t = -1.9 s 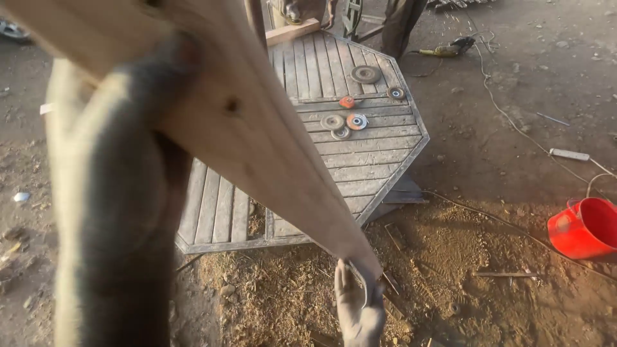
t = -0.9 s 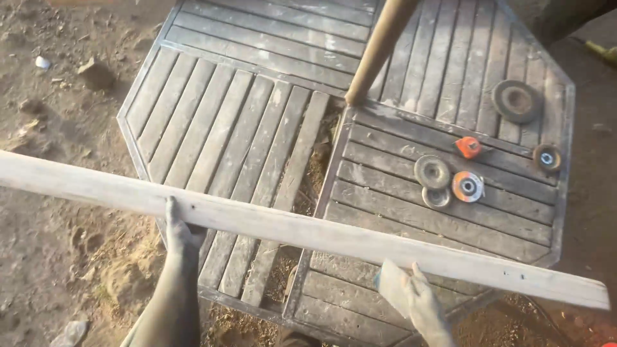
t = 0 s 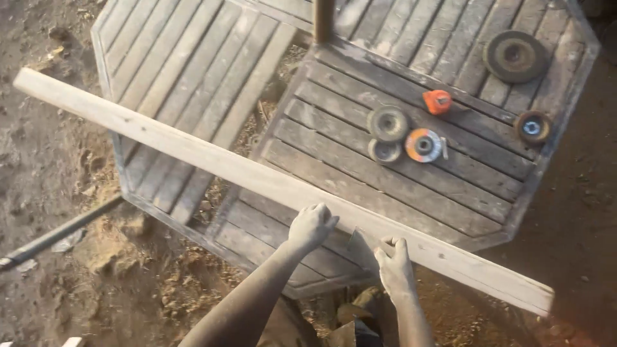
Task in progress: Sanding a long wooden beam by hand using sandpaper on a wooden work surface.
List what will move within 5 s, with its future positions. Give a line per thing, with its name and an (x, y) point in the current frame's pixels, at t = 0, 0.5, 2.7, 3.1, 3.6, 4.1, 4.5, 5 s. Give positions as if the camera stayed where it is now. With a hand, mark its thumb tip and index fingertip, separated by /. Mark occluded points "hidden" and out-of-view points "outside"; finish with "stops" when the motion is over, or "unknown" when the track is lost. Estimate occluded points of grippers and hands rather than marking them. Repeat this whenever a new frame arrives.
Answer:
long pale wooden beam: (270, 183) (307, 211) (286, 196) (359, 219) (387, 218) stops
folded sandpaper piece: (366, 250) (510, 312) hidden (451, 221) (476, 237) (486, 242) (490, 245) (476, 238)
left hand: (339, 222)/(328, 225) (391, 240)/(361, 239) (414, 250)/(403, 256) (387, 235)/(383, 242) (392, 229)/(389, 236) (395, 231)/(391, 239) stops
right hand: (383, 256)/(388, 251) (530, 322)/(539, 305) unknown

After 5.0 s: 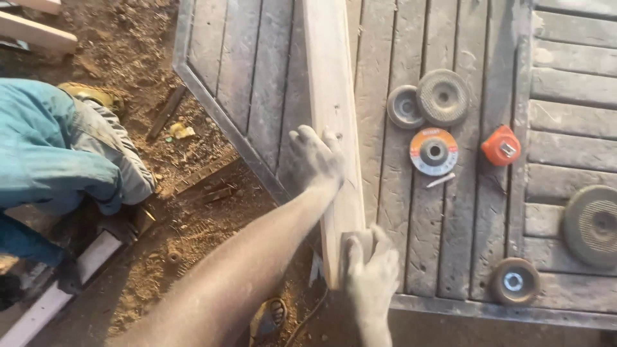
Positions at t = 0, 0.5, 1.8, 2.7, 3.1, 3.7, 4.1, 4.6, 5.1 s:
long pale wooden beam: (335, 111) (334, 98) (329, 109) (339, 108) (339, 116) (331, 89) (335, 108) (332, 106) (329, 79)
folded sandpaper piece: (357, 245) (357, 214) (344, 251) (335, 150) (339, 164) (320, 130) (323, 198) (326, 197) (331, 122)
left hand: (324, 128)/(311, 136) (322, 127)/(311, 136) (302, 115)/(308, 117) (301, 126)/(305, 97) (300, 125)/(306, 96) (312, 125)/(307, 99) (305, 130)/(305, 96) (301, 126)/(303, 95) (297, 120)/(304, 94)
right hand: (352, 231)/(372, 221) (351, 209)/(371, 201) (337, 242)/(363, 217) (326, 159)/(353, 135) (325, 172)/(343, 150) (330, 119)/(335, 122) (327, 191)/(322, 191) (315, 192)/(317, 195) (318, 115)/(323, 122)

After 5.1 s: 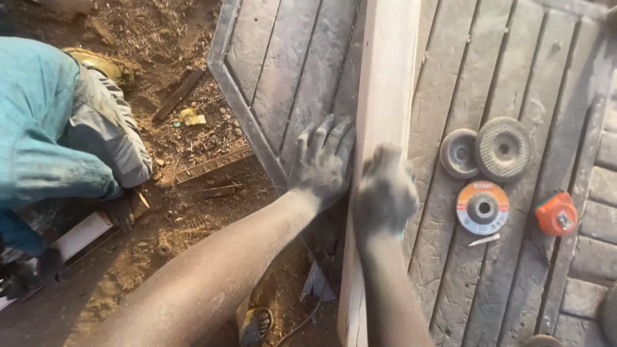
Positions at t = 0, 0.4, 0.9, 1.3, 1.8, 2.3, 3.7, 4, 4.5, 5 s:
long pale wooden beam: (388, 116) (382, 109) (383, 103) (384, 126) (388, 108) (389, 96) (389, 19) (386, 86) (380, 23) (387, 33)
folded sandpaper piece: (386, 169) (385, 189) (384, 194) (368, 255) (376, 229) (378, 200) (385, 65) (363, 196) (374, 85) (378, 107)
right hand: (372, 159)/(375, 166) (382, 173)/(388, 187) (385, 188)/(384, 191) (350, 244)/(345, 239) (357, 219)/(359, 219) (371, 189)/(380, 184) (396, 55)/(399, 56) (372, 184)/(371, 190) (380, 79)/(384, 74) (386, 107)/(381, 86)

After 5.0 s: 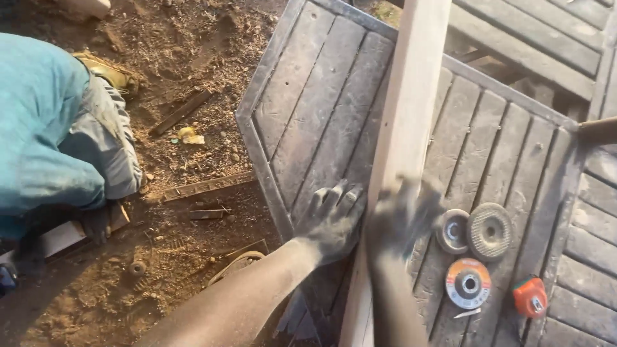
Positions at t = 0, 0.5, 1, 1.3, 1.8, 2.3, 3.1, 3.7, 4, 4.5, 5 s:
long pale wooden beam: (405, 135) (402, 139) (401, 152) (399, 157) (396, 157) (400, 158) (401, 143) (398, 148) (390, 222) (388, 219) (389, 230)
folded sandpaper piece: (390, 196) (389, 204) (390, 212) (383, 242) (381, 245) (392, 220) (395, 186) (406, 166) (395, 305) outside outside
left hand: (351, 228)/(361, 199) (349, 226)/(363, 195) (349, 225)/(362, 194) (351, 226)/(360, 195) (340, 218)/(359, 202) (350, 222)/(360, 202) (347, 217)/(363, 198) (353, 223)/(366, 197) (352, 229)/(363, 199) stops
right hand: (398, 197)/(396, 180) (393, 201)/(395, 189) (398, 215)/(402, 197) (395, 243)/(397, 229) (398, 232)/(400, 223) (418, 205)/(411, 203) (407, 222)/(414, 215) (420, 164)/(435, 155) (397, 292)/(429, 278) outside outside

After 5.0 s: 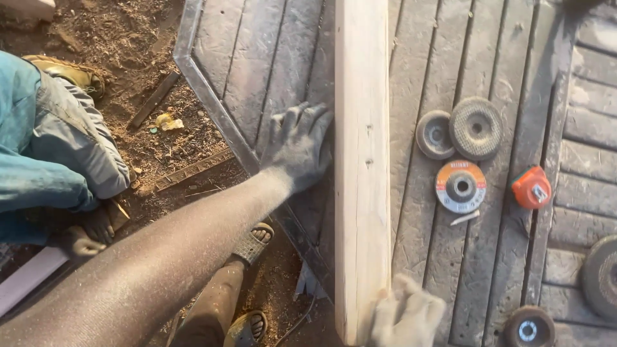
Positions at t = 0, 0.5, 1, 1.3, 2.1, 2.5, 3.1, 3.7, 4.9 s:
long pale wooden beam: (362, 140) (361, 157) (358, 144) (354, 137) (355, 122) (361, 141) (361, 139) (361, 136) (360, 167)
folded sandpaper piece: (388, 301) (392, 276) (379, 274) (382, 225) (362, 213) (384, 263) (357, 270) (354, 234) (350, 247)
left hand: (327, 148)/(330, 111) (329, 146)/(333, 116) (344, 144)/(331, 117) (342, 145)/(330, 116) (342, 143)/(328, 120) (346, 144)/(331, 123) (346, 146)/(331, 122) (346, 145)/(330, 124) (345, 146)/(331, 129)
right hand: (386, 292)/(398, 277) (372, 266)/(430, 264) (367, 268)/(415, 258) (365, 213)/(408, 210) (331, 216)/(381, 191) (400, 256)/(418, 226) (344, 299)/(360, 265) (358, 264)/(359, 219) (340, 280)/(352, 247)

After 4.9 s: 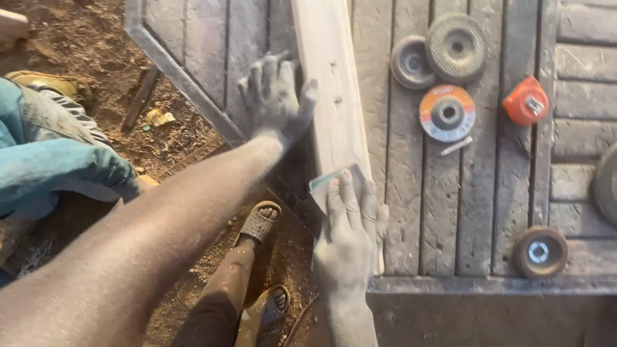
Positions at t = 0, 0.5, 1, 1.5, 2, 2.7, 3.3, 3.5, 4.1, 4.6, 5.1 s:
long pale wooden beam: (333, 106) (326, 67) outside outside outside outside outside outside outside outside outside
folded sandpaper piece: (333, 187) (334, 130) (307, 28) outside (252, 36) (288, 58) outside (303, 35) (310, 98) (312, 118) (314, 119)
left hand: (311, 84)/(297, 72) (304, 75)/(297, 73) (296, 71)/(291, 55) (258, 59)/(270, 24) (236, 18)/outside (229, 1)/outside (240, 9)/outside (242, 10)/outside (230, 4)/outside (241, 10)/outside (239, 10)/outside
right hand: (327, 221)/(334, 186) (329, 167)/(337, 130) (297, 58)/(305, 24) (277, 1)/outside (257, 35)/(263, 8) (288, 49)/(316, 22) outside (277, 18)/(327, 5) (282, 91)/(340, 71) (284, 109)/(346, 90) (292, 111)/(347, 92)

